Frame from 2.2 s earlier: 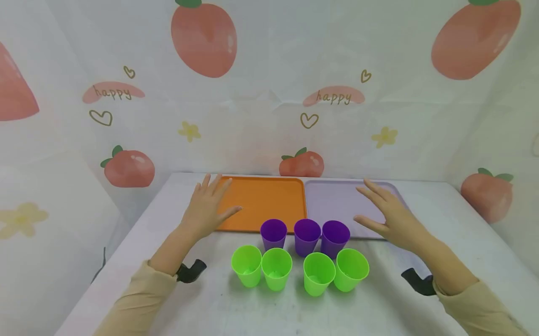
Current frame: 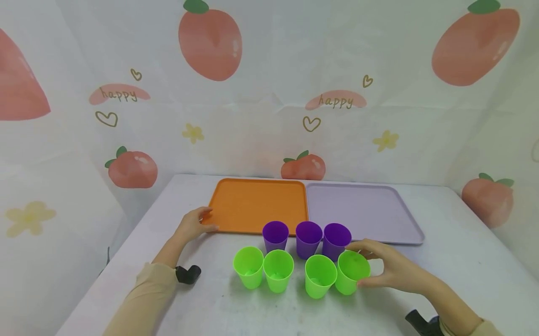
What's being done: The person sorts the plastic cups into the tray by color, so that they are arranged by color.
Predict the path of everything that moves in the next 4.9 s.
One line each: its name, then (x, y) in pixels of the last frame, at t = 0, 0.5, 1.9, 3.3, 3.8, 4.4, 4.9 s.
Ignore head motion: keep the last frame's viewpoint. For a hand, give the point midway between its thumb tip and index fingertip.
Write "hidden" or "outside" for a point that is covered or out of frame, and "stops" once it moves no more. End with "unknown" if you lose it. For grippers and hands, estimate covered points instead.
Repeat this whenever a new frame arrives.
green plastic cup: (352, 272) (359, 262) (353, 222) (301, 199) (282, 196) (259, 198) (245, 201)
right hand: (350, 268) (360, 259) (353, 217) (296, 195) (277, 192) (254, 194) (237, 197)

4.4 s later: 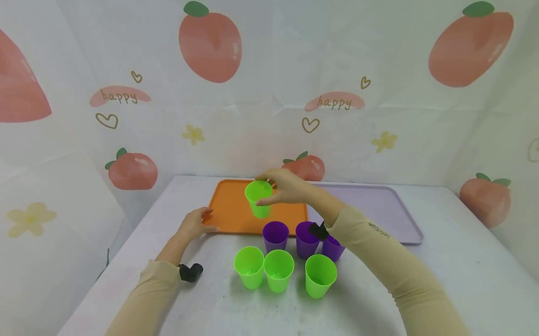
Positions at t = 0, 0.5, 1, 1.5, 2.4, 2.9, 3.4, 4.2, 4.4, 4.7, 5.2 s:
green plastic cup: (259, 199) (245, 202) (235, 203) (228, 205) (226, 212) stops
right hand: (254, 194) (237, 198) (227, 199) (221, 202) (220, 209) (221, 204) (227, 186) (286, 195) (299, 205) (314, 222) (324, 253)

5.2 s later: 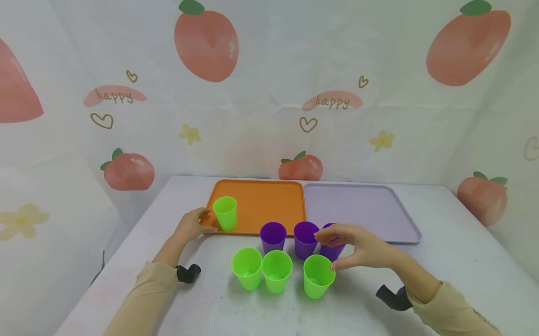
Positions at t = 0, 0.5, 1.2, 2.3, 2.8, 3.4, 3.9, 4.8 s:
green plastic cup: (318, 275) (318, 275) (319, 275) (320, 264) (322, 257) (324, 248) (326, 236) (315, 217)
right hand: (323, 253) (323, 267) (319, 272) (321, 261) (323, 255) (326, 245) (327, 232) (317, 211)

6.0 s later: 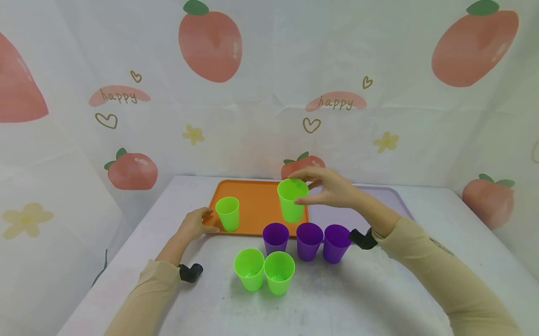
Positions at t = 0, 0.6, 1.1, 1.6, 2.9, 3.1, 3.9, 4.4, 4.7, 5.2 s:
green plastic cup: (292, 200) (284, 198) (276, 199) (270, 198) (257, 209) (254, 211) (252, 215) stops
right hand: (291, 192) (280, 190) (273, 192) (267, 191) (251, 203) (249, 205) (247, 210) (246, 209) (246, 203) (255, 203)

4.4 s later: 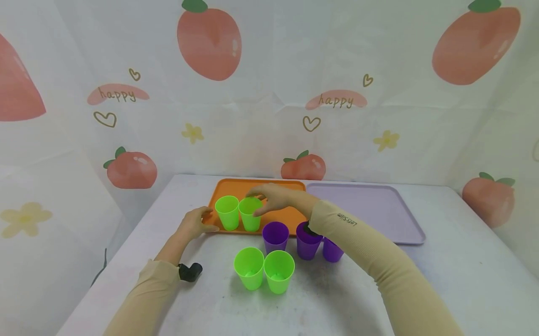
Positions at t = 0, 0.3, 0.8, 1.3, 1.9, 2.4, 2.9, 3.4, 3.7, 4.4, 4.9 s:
right hand: (246, 207) (246, 202) (255, 202) (281, 211) (299, 234) (291, 258) (281, 268) (277, 268) (276, 267) (279, 265) (285, 260)

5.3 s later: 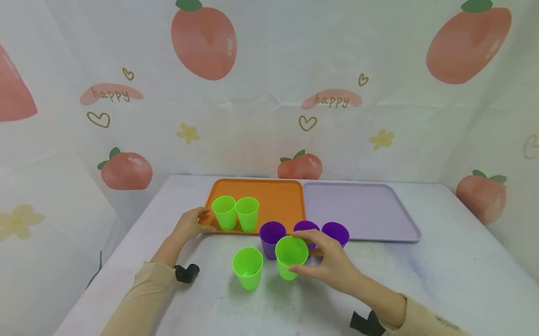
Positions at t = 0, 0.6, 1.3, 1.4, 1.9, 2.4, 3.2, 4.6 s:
green plastic cup: (291, 257) (303, 243) (310, 225) (311, 223) (312, 213) (309, 203) (298, 199) (281, 205)
right hand: (289, 254) (302, 240) (309, 219) (309, 217) (309, 206) (306, 197) (293, 194) (277, 198)

